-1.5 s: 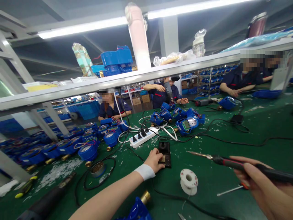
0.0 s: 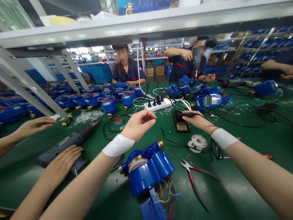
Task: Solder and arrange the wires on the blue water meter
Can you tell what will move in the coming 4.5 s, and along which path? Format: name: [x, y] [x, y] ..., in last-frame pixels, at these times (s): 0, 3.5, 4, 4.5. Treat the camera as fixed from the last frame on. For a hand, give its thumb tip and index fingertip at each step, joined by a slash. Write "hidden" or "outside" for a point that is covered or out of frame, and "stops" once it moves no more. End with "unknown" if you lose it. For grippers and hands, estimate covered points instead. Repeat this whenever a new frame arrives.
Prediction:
left hand: [155, 121]/[155, 120] [154, 205]/[155, 196] [154, 204]/[157, 206] [30, 158]/[42, 154]
right hand: [183, 114]/[183, 114] [200, 205]/[197, 202] [185, 201]/[181, 192] [136, 133]/[134, 137]

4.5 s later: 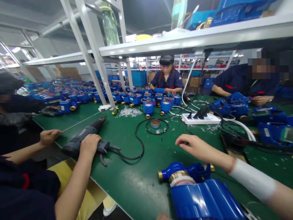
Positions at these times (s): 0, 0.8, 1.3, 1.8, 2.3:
right hand: [181, 143]/[177, 146] [185, 133]/[181, 133] outside outside outside

